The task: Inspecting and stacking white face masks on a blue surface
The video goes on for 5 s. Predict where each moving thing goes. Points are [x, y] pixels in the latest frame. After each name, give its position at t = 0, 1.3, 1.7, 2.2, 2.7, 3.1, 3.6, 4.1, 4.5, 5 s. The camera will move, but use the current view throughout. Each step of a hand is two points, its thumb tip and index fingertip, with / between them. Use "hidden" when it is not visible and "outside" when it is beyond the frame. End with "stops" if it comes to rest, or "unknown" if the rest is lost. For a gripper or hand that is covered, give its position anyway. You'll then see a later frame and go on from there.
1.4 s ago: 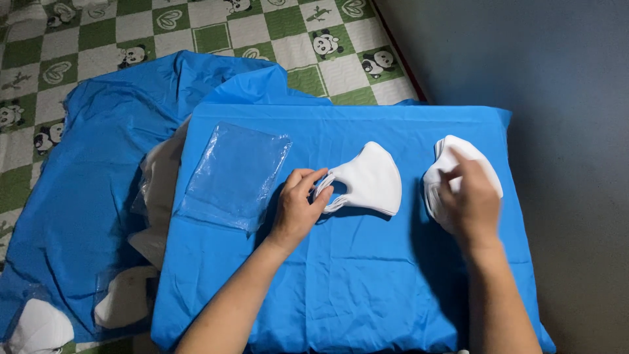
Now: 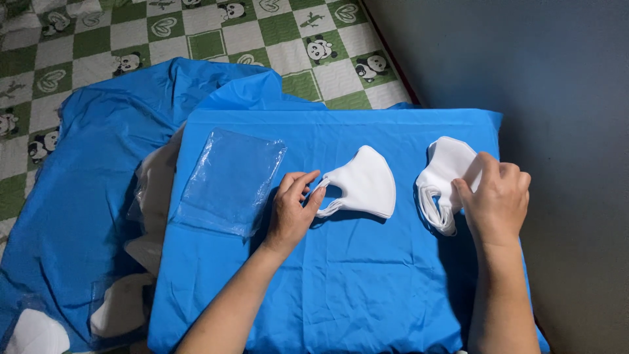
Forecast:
white face mask: [453, 171] [453, 170] [452, 166] [371, 177] [365, 182] stops
right hand: [458, 185]/[482, 157] [457, 186]/[490, 156] [482, 174]/[482, 173] [400, 187]/[405, 160] [391, 192]/[384, 178] [390, 192]/[384, 183] [455, 173]/[465, 153] [468, 183]/[477, 179] [467, 182]/[479, 177] [473, 182]/[479, 180]

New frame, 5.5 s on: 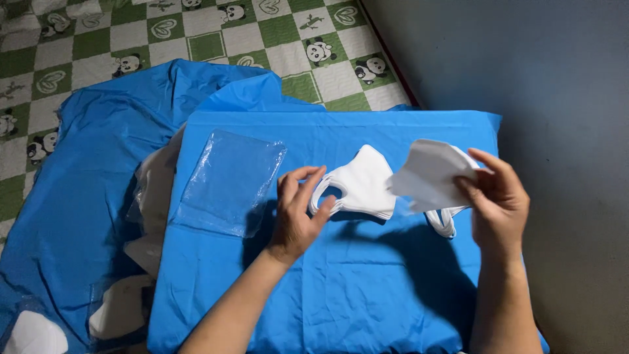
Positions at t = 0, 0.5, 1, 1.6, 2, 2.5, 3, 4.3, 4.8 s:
white face mask: [435, 177] [378, 182] [369, 178] [368, 182] [366, 182] [367, 183] [367, 183] hidden hidden
white face mask: hidden [458, 175] [458, 175] [458, 175] [458, 175] [458, 175] [453, 178] [374, 176] [365, 183]
left hand: [332, 197]/[324, 169] [327, 195]/[324, 167] [316, 185]/[313, 163] [322, 193]/[318, 172] [328, 196]/[323, 174] [327, 190]/[321, 171] [324, 180]/[320, 168] [326, 186]/[321, 159] [330, 192]/[326, 169]
right hand: [459, 181]/[475, 152] [402, 195]/[411, 159] [395, 190]/[403, 158] [391, 196]/[394, 167] [389, 199]/[384, 183] [459, 180]/[473, 158] [463, 191]/[478, 181] [403, 190]/[412, 165] [393, 197]/[388, 177]

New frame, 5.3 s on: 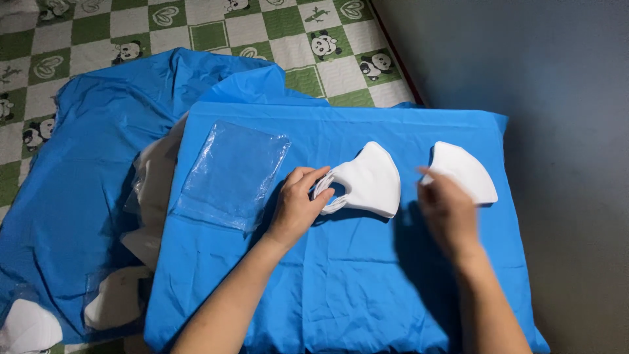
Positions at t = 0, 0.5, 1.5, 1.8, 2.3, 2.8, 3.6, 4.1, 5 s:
white face mask: [462, 172] [455, 176] [384, 173] [374, 176] [369, 180] [372, 181] [372, 181] [372, 181] hidden
white face mask: hidden hidden [461, 174] [461, 174] [461, 174] [461, 174] [453, 177] [452, 173] [384, 177]
right hand: [418, 184]/[419, 169] [466, 189]/[484, 169] [417, 185]/[423, 162] [405, 186]/[409, 163] [395, 190]/[388, 178] [460, 184]/[481, 161] [458, 185]/[479, 189] [459, 184]/[471, 178] [409, 185]/[416, 165]

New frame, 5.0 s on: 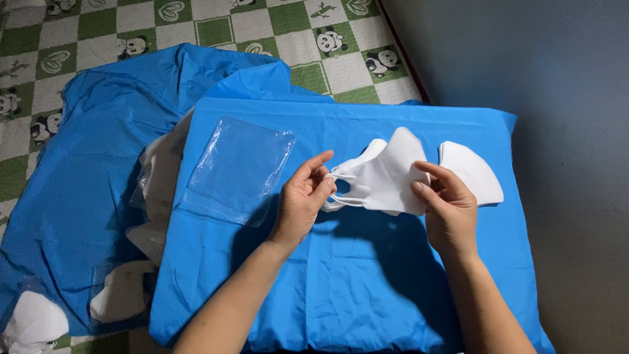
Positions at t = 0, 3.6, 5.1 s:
left hand: [333, 179]/[329, 152] [332, 188]/[332, 166] [333, 187]/[332, 164]
right hand: [415, 184]/[422, 163] outside [487, 155]/[492, 132]

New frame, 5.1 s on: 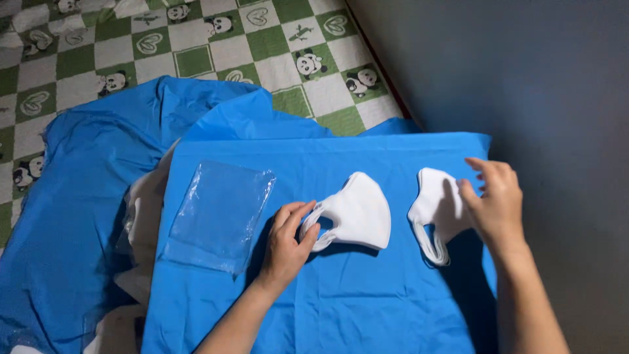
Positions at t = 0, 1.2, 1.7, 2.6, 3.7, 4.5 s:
white face mask: [439, 203] [430, 220] [364, 204] [359, 212] stops
white face mask: hidden [421, 253] [421, 253] [421, 253] [440, 227] [441, 217]
left hand: [315, 225]/[314, 202] [326, 239]/[320, 197] [314, 218]/[310, 193] stops
right hand: [465, 183]/[467, 161] [465, 215]/[467, 203] [396, 209]/[396, 184] [448, 201]/[450, 176] [453, 214]/[464, 184] [464, 206]/[468, 204]

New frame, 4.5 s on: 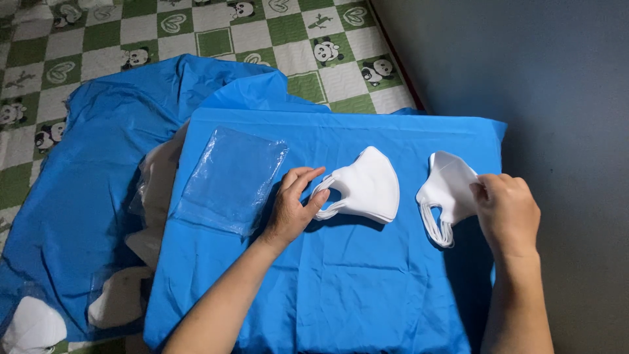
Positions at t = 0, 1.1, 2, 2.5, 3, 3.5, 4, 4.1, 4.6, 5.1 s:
white face mask: [452, 187] [369, 183] [368, 185] [369, 185] [371, 184] [371, 184] [371, 184] [371, 184] [371, 184] hidden
white face mask: hidden [459, 187] [459, 187] [459, 187] [459, 187] [453, 186] [452, 188] [454, 187] [424, 196] [383, 180]
left hand: [325, 191]/[323, 169] [319, 189]/[319, 166] [332, 198]/[327, 173] [329, 197]/[328, 176] [330, 195]/[325, 174] [329, 194]/[324, 174] [328, 194]/[324, 174] [328, 194]/[324, 174] [329, 208]/[323, 164] [323, 193]/[321, 168]
right hand: [475, 190]/[480, 189] [399, 188]/[405, 161] [396, 193]/[391, 174] [395, 192]/[392, 178] [466, 191]/[489, 164] [464, 193]/[477, 167] [476, 188]/[477, 185] [481, 185]/[479, 179] [455, 200]/[455, 189] [413, 190]/[419, 164]

